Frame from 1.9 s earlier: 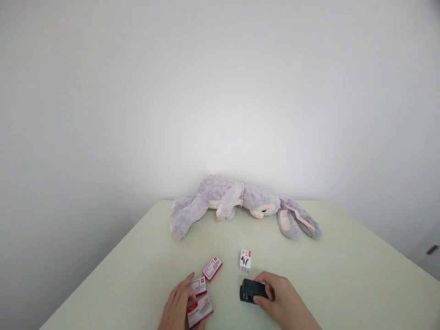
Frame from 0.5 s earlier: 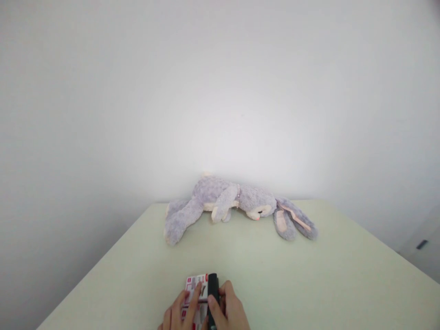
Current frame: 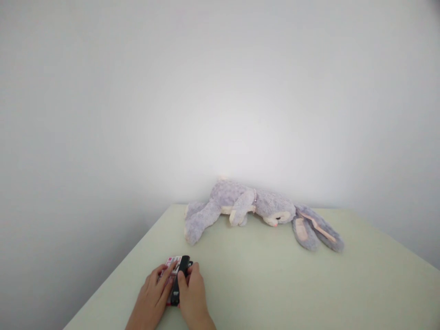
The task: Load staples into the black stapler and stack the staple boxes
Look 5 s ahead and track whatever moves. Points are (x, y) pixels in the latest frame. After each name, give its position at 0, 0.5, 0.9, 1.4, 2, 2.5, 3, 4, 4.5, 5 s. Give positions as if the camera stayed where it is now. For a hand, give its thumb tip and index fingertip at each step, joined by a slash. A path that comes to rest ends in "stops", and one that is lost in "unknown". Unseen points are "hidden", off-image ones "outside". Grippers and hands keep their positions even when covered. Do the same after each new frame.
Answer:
black stapler: (180, 279) (180, 277) (180, 277) (180, 277) (180, 277) (180, 277) (180, 277) (180, 277) (203, 272) (252, 280)
red and white staple box: (193, 292) (158, 290) stops
staple box with red label: (202, 293) (168, 287) stops
left hand: (171, 280)/(175, 262) (216, 298)/(217, 276) (246, 308)/(243, 280) unknown
right hand: (181, 268)/(183, 273) (237, 302)/(233, 280) (271, 313)/(271, 285) (270, 313)/(270, 285) unknown

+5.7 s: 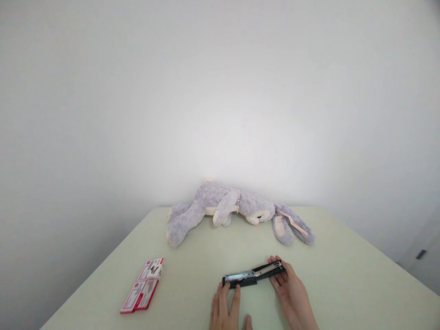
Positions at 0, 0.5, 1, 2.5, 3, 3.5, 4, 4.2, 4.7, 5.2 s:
black stapler: (253, 275) (254, 274) (254, 274) (254, 274) (253, 275) (257, 285) stops
staple box with red label: (146, 294) (192, 304) (243, 314) (255, 311) (241, 320) stops

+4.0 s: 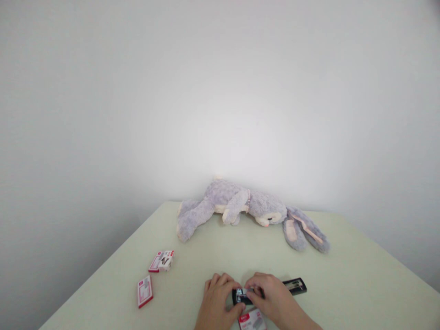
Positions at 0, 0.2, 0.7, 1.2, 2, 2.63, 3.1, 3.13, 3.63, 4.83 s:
left hand: (244, 310)/(244, 292) (244, 310)/(244, 292) (244, 311)/(244, 292) (244, 313)/(244, 292) (240, 288)/(241, 295) (242, 293)/(244, 288) (243, 296)/(247, 292) (244, 296)/(247, 292) (240, 297)/(243, 292) (242, 303)/(245, 295)
right hand: (250, 294)/(246, 295) (251, 297)/(246, 295) (250, 297)/(246, 293) (249, 297)/(245, 293) (252, 289)/(255, 301) (247, 279)/(248, 290) (252, 294)/(245, 293) (252, 294)/(245, 292) (252, 295)/(248, 292) (304, 303)/(297, 288)

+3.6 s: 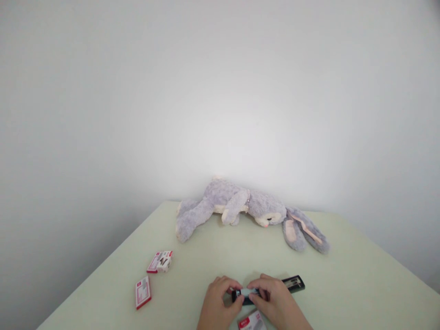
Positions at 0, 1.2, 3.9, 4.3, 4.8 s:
black stapler: (265, 290) (269, 294) (255, 318) (255, 316) (260, 323)
red and white staple box: (142, 292) (142, 292) outside (243, 322) (246, 327)
left hand: (240, 298)/(242, 293) (242, 304)/(245, 296) outside/(190, 309) outside/(248, 310) (180, 272)/(183, 251)
right hand: (252, 297)/(247, 293) (304, 304)/(297, 289) (250, 310)/(254, 313) (259, 310)/(254, 309) (267, 321)/(265, 305)

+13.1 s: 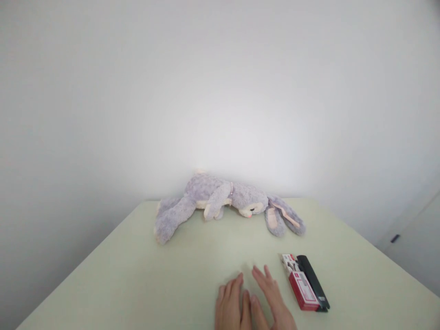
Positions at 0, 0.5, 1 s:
black stapler: (313, 282) (292, 285) (241, 302)
small white box with black picture: (290, 264) (273, 264) (222, 281)
red and white staple box: (305, 287) (285, 291) (218, 306)
red and white staple box: (302, 296) (287, 310) hidden
staple box with red label: (301, 302) (287, 314) hidden
left hand: (244, 293)/(242, 277) (275, 266)/(274, 269) (221, 298)/(215, 284)
right hand: (260, 299)/(256, 273) (288, 272)/(282, 273) (237, 294)/(236, 286)

